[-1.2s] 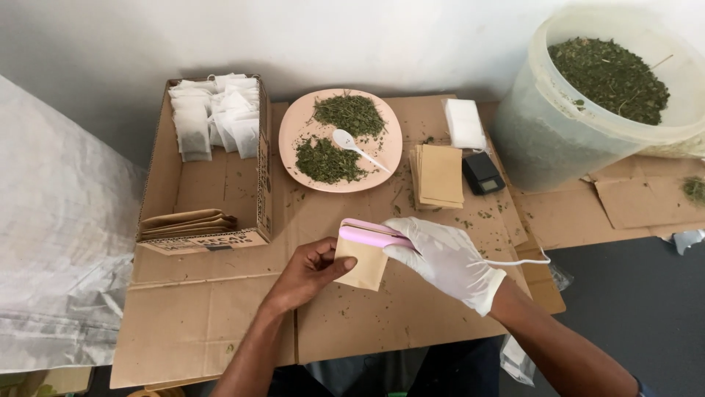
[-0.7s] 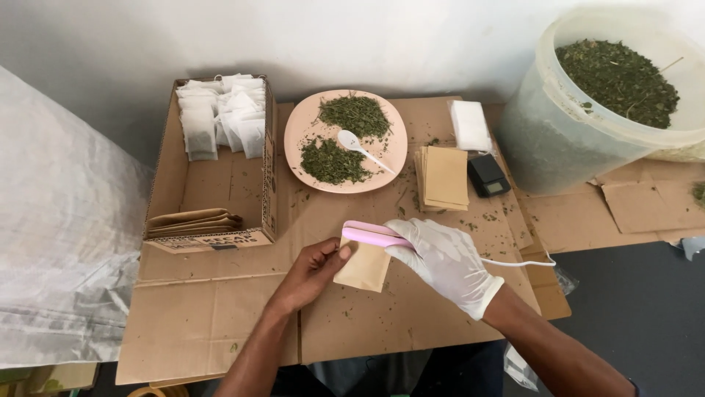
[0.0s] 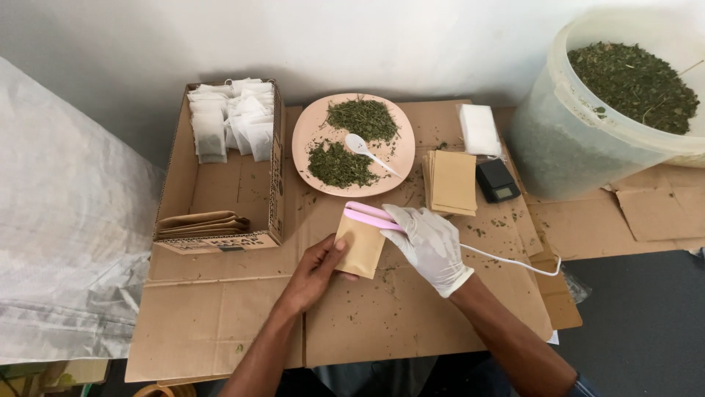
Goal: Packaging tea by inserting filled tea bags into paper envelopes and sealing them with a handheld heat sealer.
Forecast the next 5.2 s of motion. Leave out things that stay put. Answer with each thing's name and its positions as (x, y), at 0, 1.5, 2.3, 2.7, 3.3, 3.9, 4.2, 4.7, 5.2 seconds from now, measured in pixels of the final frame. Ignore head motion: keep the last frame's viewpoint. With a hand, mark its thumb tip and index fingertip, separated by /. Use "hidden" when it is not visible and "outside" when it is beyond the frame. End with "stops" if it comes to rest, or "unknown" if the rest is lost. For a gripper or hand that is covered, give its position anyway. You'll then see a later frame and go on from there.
brown paper envelope: (360, 246) (356, 243) (356, 244) (357, 241) (358, 254) (358, 261) stops
pink handheld heat sealer: (383, 219) (382, 218) (382, 221) (386, 224) (387, 228) (384, 234) stops
left hand: (343, 241)/(362, 238) (358, 253)/(364, 239) (344, 236)/(361, 229) (342, 239)/(349, 223) (331, 239)/(340, 223) (336, 241)/(342, 229) stops
right hand: (387, 229)/(387, 210) (384, 225)/(385, 208) (384, 231)/(386, 213) (389, 234)/(390, 214) (386, 234)/(383, 225) (384, 238)/(382, 229) stops

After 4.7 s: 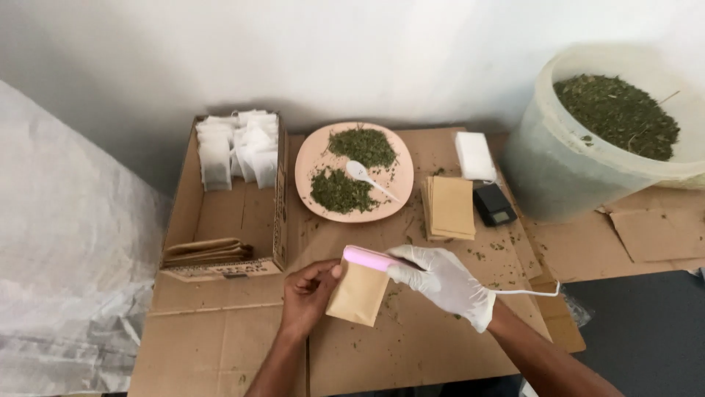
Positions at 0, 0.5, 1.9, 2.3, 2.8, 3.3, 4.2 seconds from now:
brown paper envelope: (359, 290) (361, 289) (362, 290) (361, 289) (357, 280) (350, 272) (348, 271)
pink handheld heat sealer: (384, 261) (387, 262) (386, 262) (386, 262) (403, 245) (433, 256) (422, 269)
left hand: (339, 271)/(344, 262) (340, 267)/(346, 257) (344, 266)/(353, 257) (344, 265)/(352, 259) (336, 258)/(343, 254) (326, 255)/(333, 254) (324, 255)/(332, 253)
right hand: (388, 268)/(383, 258) (386, 267)/(383, 258) (386, 266)/(382, 260) (385, 265)/(382, 257) (396, 256)/(398, 241) (431, 277)/(432, 243) (418, 286)/(424, 252)

